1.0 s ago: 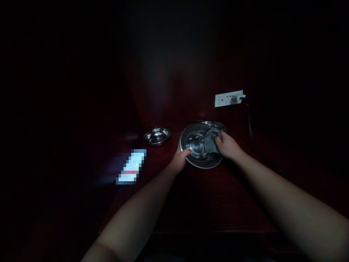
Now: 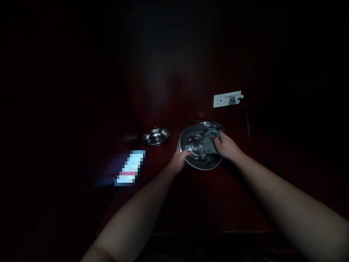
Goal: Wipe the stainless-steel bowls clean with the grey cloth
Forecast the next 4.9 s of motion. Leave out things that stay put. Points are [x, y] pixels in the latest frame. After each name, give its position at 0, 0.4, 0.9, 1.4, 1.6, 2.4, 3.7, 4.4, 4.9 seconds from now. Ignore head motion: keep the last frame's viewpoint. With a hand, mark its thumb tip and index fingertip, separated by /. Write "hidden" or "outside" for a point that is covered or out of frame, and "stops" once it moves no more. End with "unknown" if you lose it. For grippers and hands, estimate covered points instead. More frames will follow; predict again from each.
large stainless-steel bowl: [201, 147] [202, 148] [204, 152] [205, 155] [205, 154] [201, 150] [202, 151] [202, 147] [201, 146]
left hand: [191, 152]/[188, 141] [191, 152]/[188, 140] [190, 152]/[191, 147] [192, 152]/[195, 149] [191, 147]/[194, 144] [186, 142]/[192, 139] [185, 142]/[191, 140] [187, 144]/[187, 135] [185, 143]/[186, 137]
right hand: [213, 137]/[212, 138] [213, 136]/[213, 137] [212, 138]/[212, 138] [211, 139]/[212, 140] [210, 139]/[212, 138] [208, 142]/[212, 137] [213, 141]/[213, 137] [212, 139]/[212, 137] [213, 135]/[212, 138]

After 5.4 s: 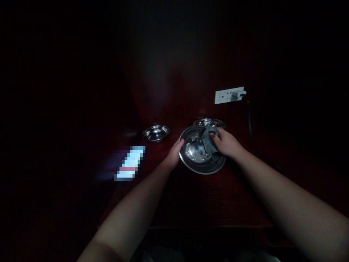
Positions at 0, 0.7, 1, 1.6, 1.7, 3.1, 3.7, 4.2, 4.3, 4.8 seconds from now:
large stainless-steel bowl: [202, 150] [201, 143] [201, 144] [202, 144] [202, 144] [204, 150] [205, 152] stops
left hand: [184, 139]/[188, 135] [189, 144]/[186, 134] [190, 144]/[188, 135] [191, 146]/[188, 136] [191, 146]/[188, 135] [194, 148]/[193, 137] [194, 149]/[194, 139] [195, 149]/[197, 143] stops

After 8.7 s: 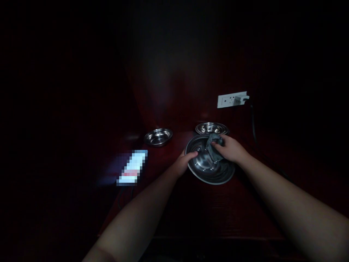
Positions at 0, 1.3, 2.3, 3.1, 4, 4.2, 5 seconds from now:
large stainless-steel bowl: [210, 159] [210, 159] [210, 159] [210, 159] [210, 159] [210, 159] [206, 148]
left hand: [199, 153]/[199, 144] [198, 154]/[199, 144] [199, 153]/[200, 145] [198, 152]/[200, 145] [198, 152]/[200, 145] [198, 152]/[200, 145] [197, 150]/[193, 138]

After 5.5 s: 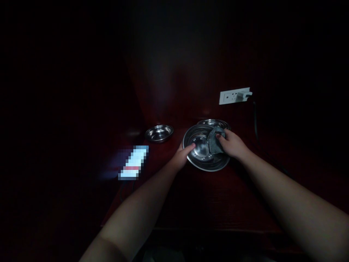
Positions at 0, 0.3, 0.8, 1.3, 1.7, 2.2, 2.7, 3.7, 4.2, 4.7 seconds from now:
left hand: [196, 145]/[194, 136] [196, 143]/[196, 135] [195, 143]/[188, 131] [192, 142]/[190, 133] [193, 142]/[193, 135] [194, 143]/[195, 137] [194, 143]/[196, 137] [195, 143]/[197, 138] stops

